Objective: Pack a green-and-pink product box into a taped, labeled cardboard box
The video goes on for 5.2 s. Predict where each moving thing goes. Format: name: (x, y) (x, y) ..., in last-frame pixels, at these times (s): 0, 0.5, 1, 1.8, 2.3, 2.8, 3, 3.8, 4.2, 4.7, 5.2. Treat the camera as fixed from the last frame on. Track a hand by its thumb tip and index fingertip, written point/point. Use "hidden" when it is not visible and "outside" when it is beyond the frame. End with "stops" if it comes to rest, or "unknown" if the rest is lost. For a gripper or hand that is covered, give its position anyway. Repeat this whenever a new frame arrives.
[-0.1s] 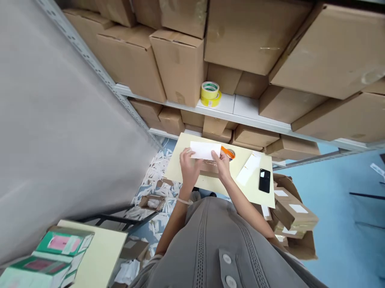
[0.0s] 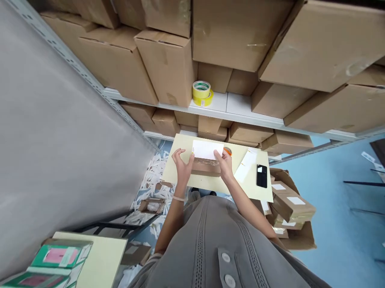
white adhesive label: (208, 150) (214, 154) (209, 161) (208, 164) (209, 163) (209, 163) (209, 163) (209, 163) (209, 163) (208, 165) (207, 170)
left hand: (193, 156)/(188, 152) (201, 156)/(201, 158) (199, 163)/(197, 167) (198, 165)/(198, 168) (199, 166)/(192, 164) (199, 168)/(205, 159) (200, 167)/(204, 158) (192, 166)/(188, 157) (201, 168)/(191, 159) (200, 170)/(190, 161) (198, 172)/(191, 165)
right hand: (215, 151)/(213, 149) (228, 150)/(228, 153) (219, 157)/(219, 160) (218, 160)/(217, 160) (218, 159)/(224, 160) (217, 167)/(224, 164) (217, 168)/(224, 164) (223, 166)/(227, 164) (219, 159)/(223, 160) (219, 161)/(222, 163) (219, 166)/(223, 167)

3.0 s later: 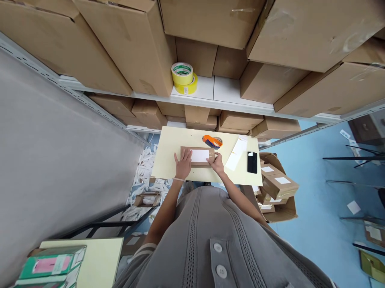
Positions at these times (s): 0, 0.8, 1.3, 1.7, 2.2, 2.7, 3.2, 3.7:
small taped cardboard box: (197, 157) (197, 157) (197, 157) (197, 158) (196, 162) (245, 189) (293, 214) (302, 172)
white adhesive label: (199, 156) (199, 156) (199, 156) (198, 158) (197, 163) (246, 190) (294, 216) (303, 174)
left hand: (190, 161)/(193, 151) (182, 160)/(176, 152) (191, 162)/(180, 153) (190, 163)/(180, 155) (189, 165)/(181, 159) (237, 186)/(228, 175) (288, 205)/(278, 192) (298, 160)/(290, 153)
right hand: (207, 159)/(214, 155) (213, 158)/(218, 154) (209, 150)/(214, 151) (209, 152)/(212, 154) (209, 158)/(214, 158) (261, 192)/(259, 189) (312, 227)/(305, 225) (335, 204)/(327, 204)

